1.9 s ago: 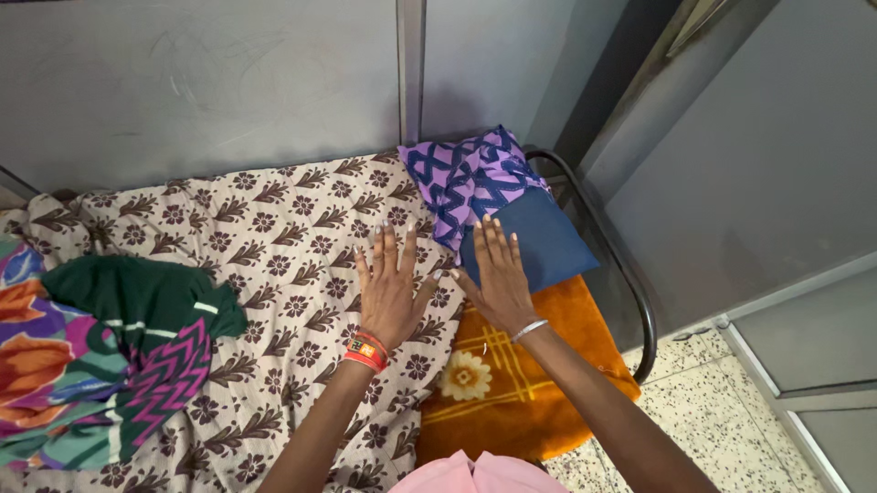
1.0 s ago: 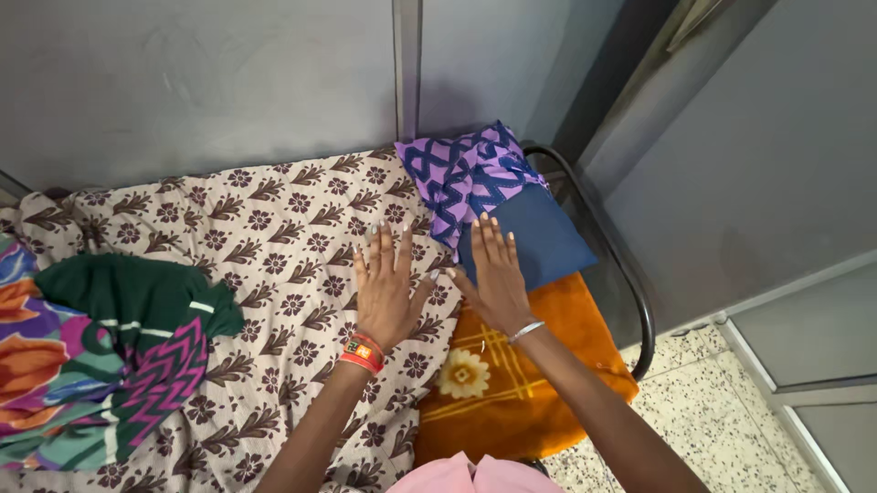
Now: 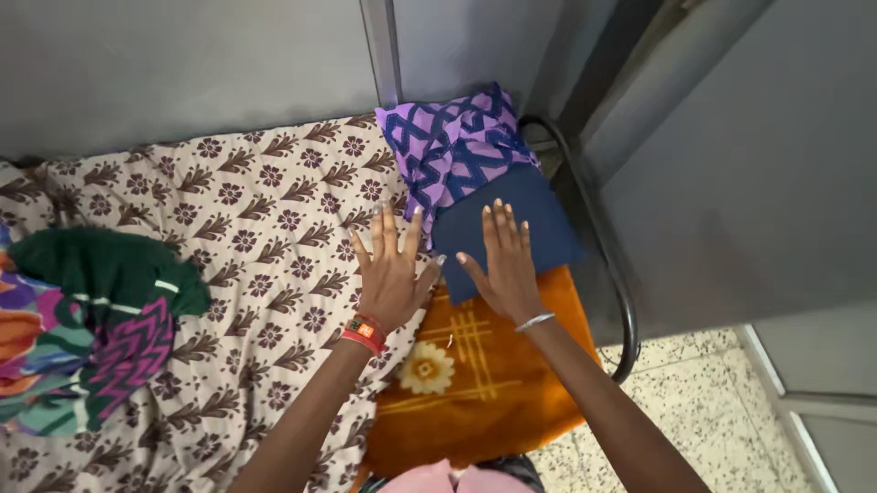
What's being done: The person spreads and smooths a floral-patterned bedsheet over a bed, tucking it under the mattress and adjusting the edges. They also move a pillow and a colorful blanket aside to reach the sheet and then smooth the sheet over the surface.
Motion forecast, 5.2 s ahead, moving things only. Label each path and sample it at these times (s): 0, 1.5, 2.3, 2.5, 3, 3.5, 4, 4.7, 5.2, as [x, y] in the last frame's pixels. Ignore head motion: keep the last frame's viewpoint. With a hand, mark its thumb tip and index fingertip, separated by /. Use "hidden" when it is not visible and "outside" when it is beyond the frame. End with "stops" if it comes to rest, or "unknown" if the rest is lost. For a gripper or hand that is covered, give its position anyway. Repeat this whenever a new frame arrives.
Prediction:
blue pillow with purple patterned cover: [476, 185] [476, 185] [389, 107] [393, 112] [398, 125] [408, 123] [414, 127] [419, 146] [406, 142]
left hand: [440, 259]/[414, 208] [413, 227]/[392, 185] [406, 201]/[398, 165] [399, 203]/[401, 174] [398, 207]/[399, 180] [404, 218]/[403, 208] [413, 214]/[416, 206] [417, 218]/[416, 204] [406, 198]/[408, 178]
right hand: [460, 254]/[490, 209] [451, 219]/[467, 184] [453, 145]/[462, 110] [452, 165]/[456, 121] [447, 174]/[452, 128] [448, 191]/[456, 166] [451, 214]/[460, 187] [450, 221]/[460, 193] [472, 180]/[522, 160]

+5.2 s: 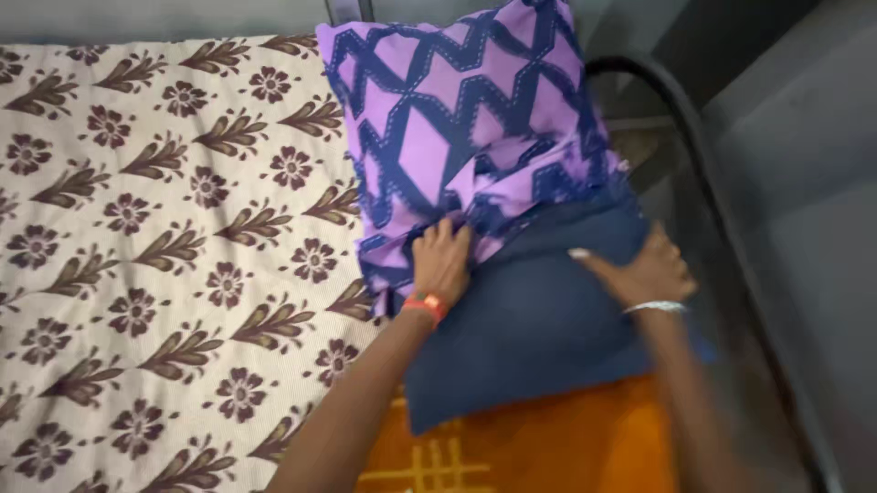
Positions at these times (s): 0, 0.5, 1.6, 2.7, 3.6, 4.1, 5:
blue pillow with purple patterned cover: [500, 212] [480, 256] outside stops
cream and brown floral bedsheet: [185, 260] [185, 260] [309, 247] [303, 231] [299, 214] [311, 228] [329, 247]
left hand: [462, 264]/[468, 233] [395, 229]/[400, 189] [374, 428]/[378, 382] [295, 273]/[289, 282] [263, 246]/[276, 246] [349, 390]/[330, 355] [385, 391]/[395, 385]
right hand: [579, 256]/[665, 229] [582, 261]/[622, 242] [446, 311]/[446, 297] [445, 294]/[427, 285] [417, 263]/[398, 254] [361, 248]/[376, 226] [517, 209]/[507, 236]

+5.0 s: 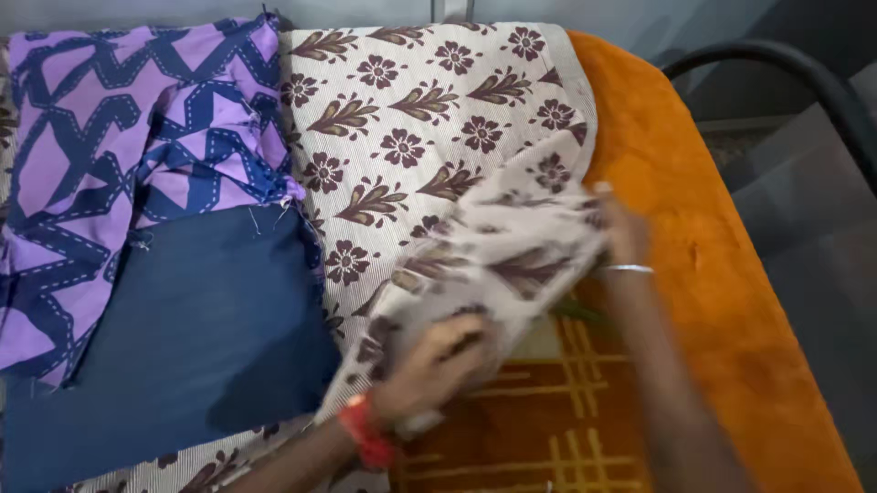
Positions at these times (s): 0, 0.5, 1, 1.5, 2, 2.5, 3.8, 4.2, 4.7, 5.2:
cream and brown floral bedsheet: [418, 233] [460, 255] [450, 255] [440, 243] [485, 247] [507, 236] [519, 268] [518, 272] [508, 295] [518, 270]
left hand: [497, 351]/[504, 347] [673, 437]/[666, 438] [621, 226]/[586, 194] [533, 174]/[525, 169] [636, 139]/[627, 153] [720, 120]/[707, 114] [646, 362]/[683, 294] [646, 359]/[689, 293] [617, 324]/[642, 266] [564, 238]/[542, 188]
right hand: [605, 189]/[594, 217] [693, 297]/[664, 303] [633, 363]/[656, 318] [622, 417]/[627, 405] [804, 412]/[799, 419] outside/[876, 488] [870, 489]/outside outside outside [643, 278]/[672, 240]

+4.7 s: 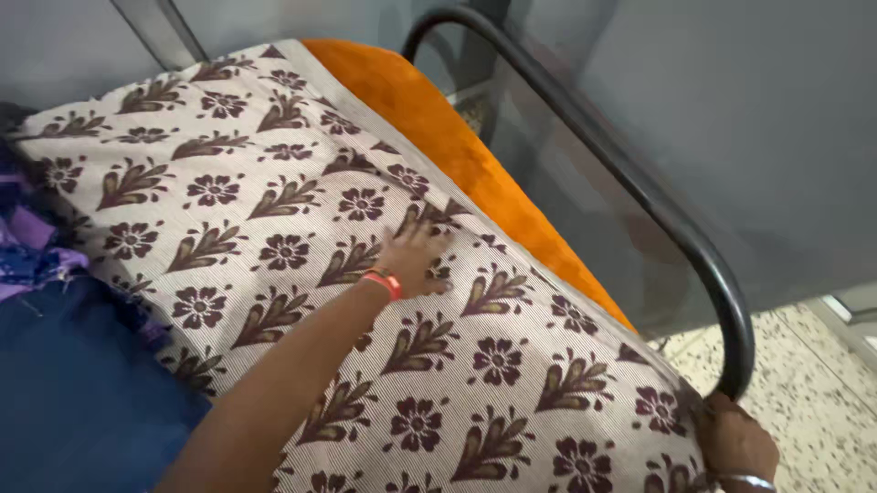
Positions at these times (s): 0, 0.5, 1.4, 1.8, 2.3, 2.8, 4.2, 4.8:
cream and brown floral bedsheet: [349, 301] [342, 275] [272, 216] [270, 177] [270, 158] [280, 169] [266, 167] [282, 186]
left hand: [445, 289]/[449, 232] [377, 231]/[345, 192] [356, 183]/[328, 146] [352, 182]/[324, 140] [339, 33]/[307, 30] [276, 18]/[282, 29] [303, 149]/[267, 130] [357, 202]/[320, 172]
right hand: [698, 407]/[707, 403] [443, 242]/[453, 202] [376, 139]/[385, 129] [400, 105]/[414, 100] [390, 98]/[412, 109] [396, 97]/[417, 108] [410, 96]/[418, 104] [410, 110]/[419, 93]

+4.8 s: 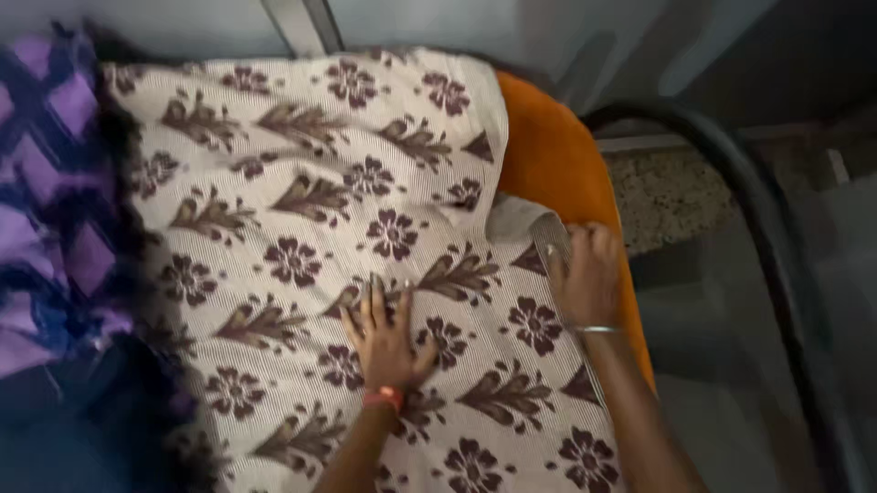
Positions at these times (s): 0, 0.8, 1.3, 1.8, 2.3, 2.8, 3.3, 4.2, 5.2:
cream and brown floral bedsheet: [356, 288] [368, 324] [355, 317] [354, 322] [364, 295] [363, 280] [362, 287] [363, 384] [366, 351]
left hand: [435, 331]/[406, 280] [432, 350]/[400, 295] [438, 347]/[408, 286] [433, 349]/[398, 286] [429, 330]/[395, 277] [420, 347]/[395, 292] [415, 341]/[390, 285] [419, 393]/[388, 301] [424, 366]/[390, 267]
right hand: [550, 248]/[571, 225] [580, 279]/[633, 240] [585, 288]/[637, 253] [575, 289]/[632, 257] [567, 232]/[597, 200] [532, 95]/[521, 109] [523, 161]/[547, 107] [522, 356]/[555, 292] [519, 384]/[556, 282]

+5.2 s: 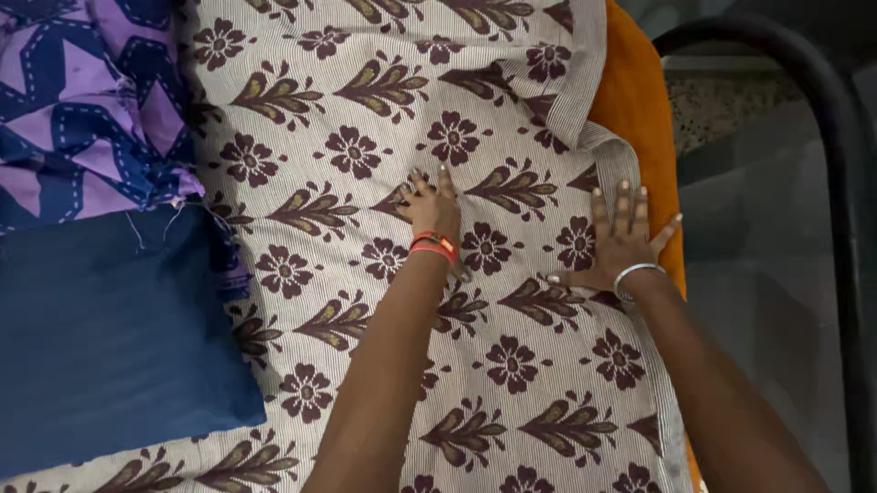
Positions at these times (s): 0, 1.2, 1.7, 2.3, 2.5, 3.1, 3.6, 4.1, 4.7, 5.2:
cream and brown floral bedsheet: [411, 240] [408, 224] [408, 214] [411, 190] [410, 176] [400, 139] [399, 117] [424, 130] [422, 115] [423, 140]
left hand: [463, 260]/[440, 164] [442, 226]/[441, 170] [445, 226]/[439, 165] [447, 220]/[442, 154] [438, 203]/[445, 142] [417, 25]/outside [412, 17]/[411, 11] [485, 82]/[484, 47] [465, 143]/[441, 118] [468, 187]/[467, 186]
right hand: [553, 281]/[601, 190] [544, 279]/[598, 186] [546, 274]/[596, 183] [545, 270]/[593, 182] [552, 258]/[594, 177] outside outside outside [594, 28]/[629, 18] [624, 155]/[615, 113]

